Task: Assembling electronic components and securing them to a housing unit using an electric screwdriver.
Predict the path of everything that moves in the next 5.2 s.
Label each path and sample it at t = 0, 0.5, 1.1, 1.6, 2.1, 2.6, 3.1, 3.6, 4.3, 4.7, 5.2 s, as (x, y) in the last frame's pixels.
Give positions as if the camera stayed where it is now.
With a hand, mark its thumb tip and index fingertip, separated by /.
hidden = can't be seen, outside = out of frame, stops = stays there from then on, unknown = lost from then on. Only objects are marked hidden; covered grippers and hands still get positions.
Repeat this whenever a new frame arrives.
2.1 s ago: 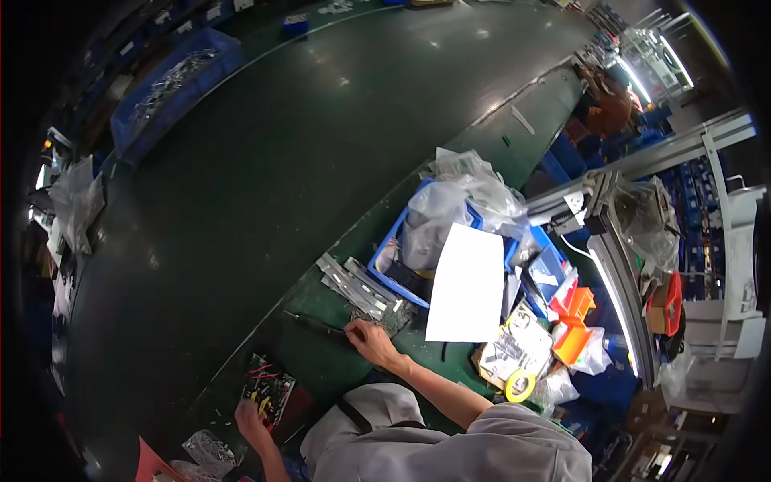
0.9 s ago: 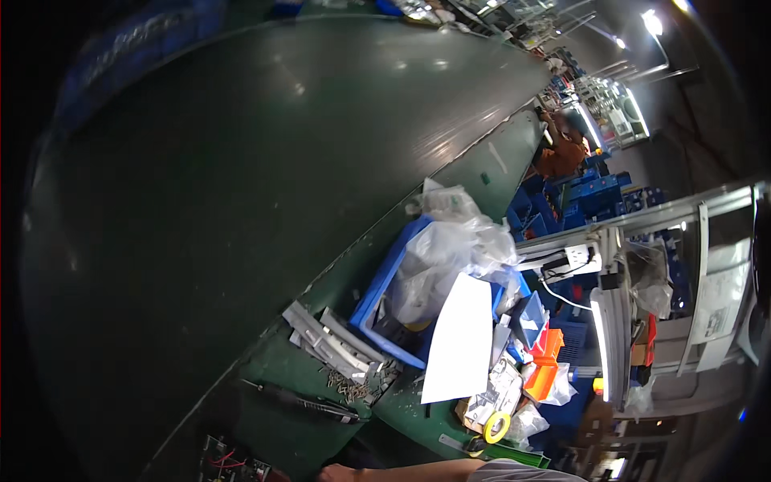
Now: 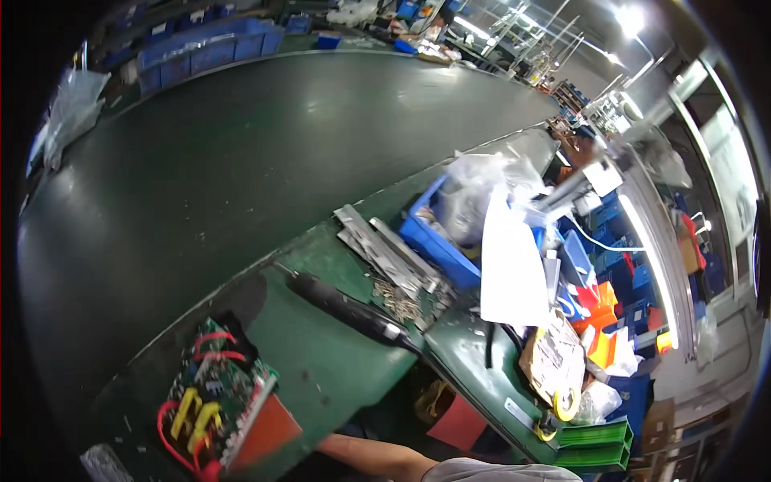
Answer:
green circuit board assembly with black end panels: (217, 398) (217, 398) (217, 398) (212, 404) (215, 400) (240, 410) (236, 409) (231, 405) (223, 414) (215, 417) (205, 420)
left hand: outside/(153, 480) (370, 472)/(381, 451) outside (174, 440)/(177, 426) (168, 442)/(170, 430) (176, 437)/(174, 429) (171, 430)/(169, 423) (172, 438)/(158, 422) (213, 422)/(206, 421) (215, 420)/(206, 415) (218, 432)/(204, 412)
right hand: (298, 418)/(291, 420) (277, 401)/(260, 395) (333, 467)/(329, 463) (278, 369)/(285, 364) (309, 345)/(301, 321) (351, 414)/(353, 408) (315, 430)/(323, 426) (314, 417)/(319, 413) (290, 430)/(271, 430) (272, 434)/(242, 433) (260, 442)/(230, 442)

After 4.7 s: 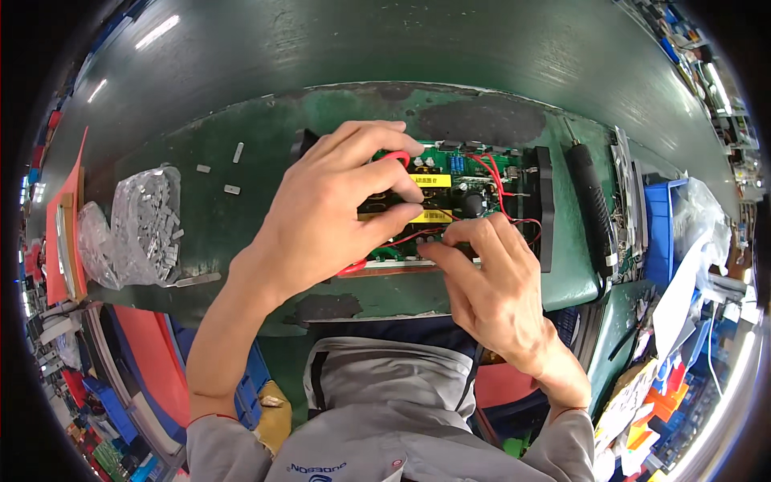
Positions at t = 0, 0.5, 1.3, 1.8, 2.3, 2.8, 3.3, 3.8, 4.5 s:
green circuit board assembly with black end panels: (434, 202) (422, 197) (405, 197) (426, 200) (427, 204) (422, 202) (424, 206) (438, 203) (416, 201)
left hand: (398, 209)/(399, 195) (394, 226)/(409, 188) (351, 253)/(289, 170) (339, 259)/(278, 184) (344, 255)/(289, 184) (320, 256)/(278, 189) (293, 249)/(277, 193) (313, 245)/(291, 190) (282, 239)/(274, 188)
right hand: (451, 271)/(426, 246) (432, 270)/(403, 247) (395, 244)/(384, 209) (540, 235)/(543, 211) (474, 307)/(456, 289) (550, 250)/(545, 223) (613, 188)/(628, 184) (623, 194)/(636, 184) (634, 177)/(642, 176)

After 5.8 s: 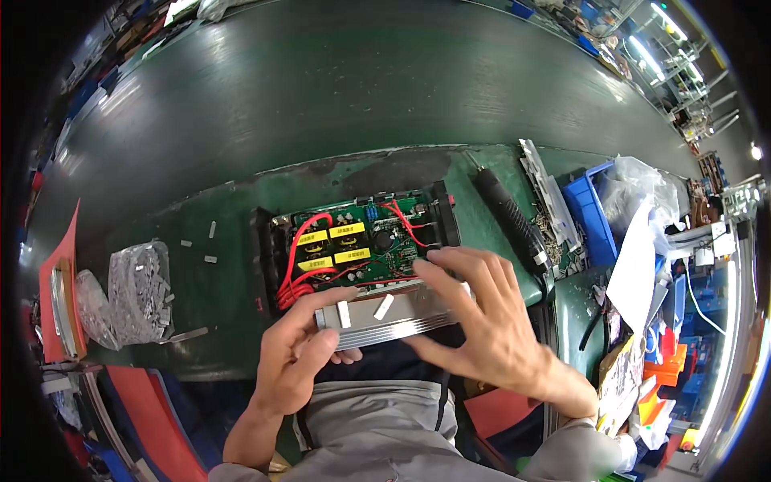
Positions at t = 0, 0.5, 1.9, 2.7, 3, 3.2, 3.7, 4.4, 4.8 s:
ribbed aluminum heat sink bar: (393, 317) (390, 332) (381, 341) (395, 309) (393, 309) (390, 309) (382, 308) (371, 314) (351, 320)
left hand: (328, 333)/(341, 292) (360, 375)/(371, 340) (360, 363)/(367, 339) (370, 328)/(379, 297) (368, 326)/(378, 293) (364, 327)/(372, 292) (360, 329)/(367, 289) (336, 344)/(344, 305) (308, 345)/(316, 317)
right hand: (417, 330)/(419, 264) (407, 362)/(408, 306) (415, 344)/(398, 326) (431, 316)/(419, 285) (430, 318)/(421, 287) (427, 318)/(419, 286) (425, 317)/(414, 290) (426, 319)/(412, 293) (387, 328)/(368, 300)

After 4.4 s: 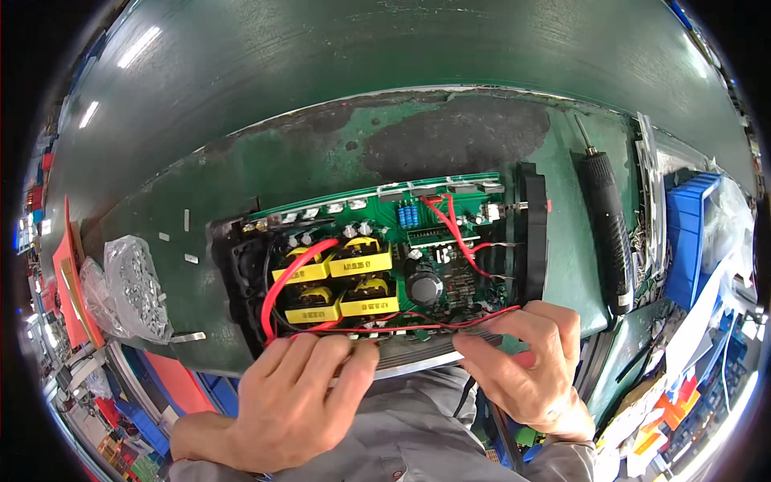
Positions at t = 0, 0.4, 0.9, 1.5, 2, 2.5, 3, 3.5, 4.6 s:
green circuit board assembly with black end panels: (388, 271) (378, 266) (364, 269) (365, 269) (369, 268) (367, 269) (375, 265) (363, 273) (364, 271)
ribbed aluminum heat sink bar: (398, 357) (368, 366) (367, 377) (364, 373) (364, 362) (365, 356) (382, 356) (356, 355) (375, 351)
left hand: (349, 386)/(360, 352) (314, 385)/(321, 366) (312, 370)/(305, 367) (317, 368)/(301, 358) (322, 360)/(307, 341) (327, 352)/(319, 333) (344, 349)/(354, 330) (318, 372)/(300, 351) (338, 358)/(322, 331)
right hand: (469, 356)/(457, 342) (416, 369)/(394, 348) (424, 371)/(406, 346) (423, 368)/(407, 343) (413, 361)/(404, 337) (409, 361)/(400, 334) (417, 363)/(396, 335) (415, 368)/(386, 341) (424, 379)/(440, 342)

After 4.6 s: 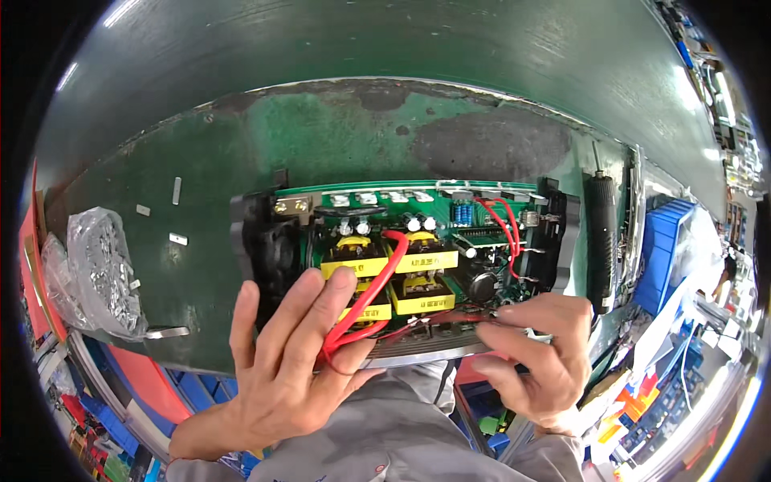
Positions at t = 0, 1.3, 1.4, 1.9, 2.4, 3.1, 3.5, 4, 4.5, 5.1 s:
green circuit board assembly with black end panels: (412, 265) (414, 266) (414, 266) (420, 266) (420, 267) (428, 257) (424, 259) (425, 258) (451, 239) (442, 240)
black electric screwdriver: (601, 241) (601, 241) (601, 241) (601, 241) (603, 235) (596, 233) (578, 262) (528, 353) (413, 369) (414, 367)
ribbed aluminum heat sink bar: (410, 347) (429, 351) (428, 349) (440, 346) (423, 356) (479, 333) (466, 333) (471, 330) (470, 322) (462, 321)
left hand: (360, 355)/(350, 328) (409, 361)/(394, 339) (401, 364)/(399, 345) (404, 351)/(415, 341) (400, 400)/(446, 412) (439, 345)/(468, 321) (420, 351)/(444, 320) (427, 343)/(451, 319) (433, 330)/(455, 317) (424, 329)/(454, 317)
right hand: (456, 373)/(479, 337) (459, 343)/(455, 321) (461, 346)/(466, 330) (493, 368)/(537, 360) (590, 292)/(618, 277) (592, 271)/(625, 253) (561, 303)/(600, 278) (493, 393)/(490, 364) (395, 409)/(417, 373) (443, 405)/(414, 365)

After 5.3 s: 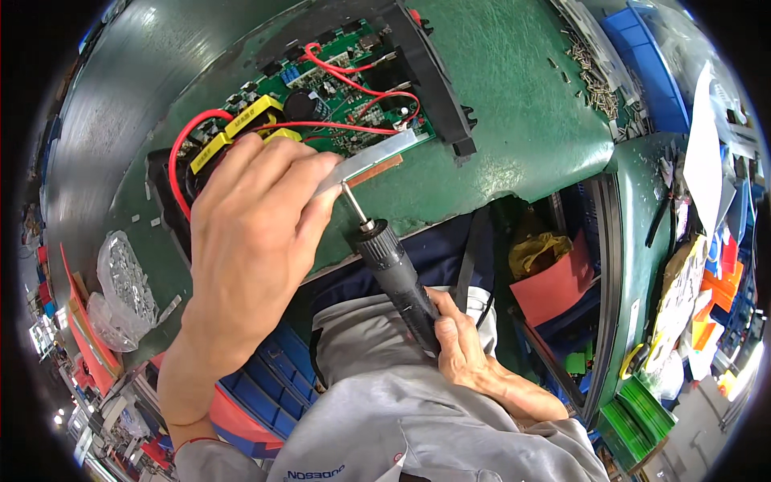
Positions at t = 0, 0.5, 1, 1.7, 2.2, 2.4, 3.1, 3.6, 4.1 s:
green circuit board assembly with black end panels: (304, 111) (293, 111) (299, 113) (309, 118) (304, 119) (302, 121) (294, 126) (299, 127) (302, 126)
black electric screwdriver: (399, 283) (398, 291) (412, 281) (422, 273) (424, 270) (426, 274) (437, 277) (388, 287) (381, 281)
ribbed aluminum heat sink bar: (343, 169) (337, 170) (342, 165) (364, 153) (373, 149) (379, 152) (376, 150) (318, 178) (327, 173)
left hand: (315, 197)/(321, 163) (317, 194)/(311, 163) (312, 194)/(311, 162) (352, 173)/(348, 146) (344, 173)/(352, 145) (349, 178)/(354, 149) (343, 190)/(347, 151) (256, 224)/(247, 202) (267, 221)/(255, 200)
right hand: (443, 319)/(411, 289) (444, 317)/(405, 297) (456, 308)/(420, 288) (459, 305)/(433, 275) (461, 307)/(437, 272) (468, 305)/(439, 275) (476, 295)/(436, 286) (426, 318)/(408, 281) (416, 317)/(403, 280)

